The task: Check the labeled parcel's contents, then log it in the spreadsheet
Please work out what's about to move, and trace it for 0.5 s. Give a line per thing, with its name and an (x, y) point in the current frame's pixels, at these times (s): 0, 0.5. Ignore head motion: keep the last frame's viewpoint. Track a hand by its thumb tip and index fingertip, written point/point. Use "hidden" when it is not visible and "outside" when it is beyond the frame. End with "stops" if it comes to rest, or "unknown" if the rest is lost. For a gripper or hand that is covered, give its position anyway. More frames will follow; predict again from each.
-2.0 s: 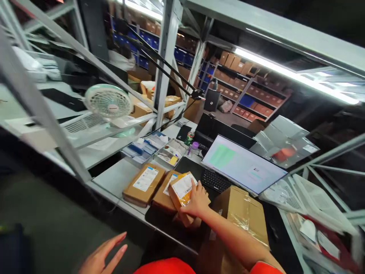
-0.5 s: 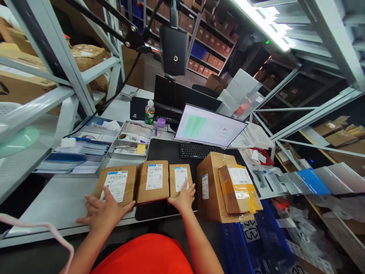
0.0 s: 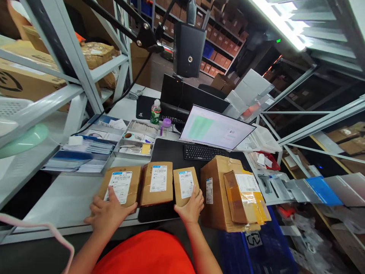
small cardboard box with blue and white label: (186, 186) (195, 179)
right hand: (178, 205)/(195, 186) (185, 203)/(208, 185)

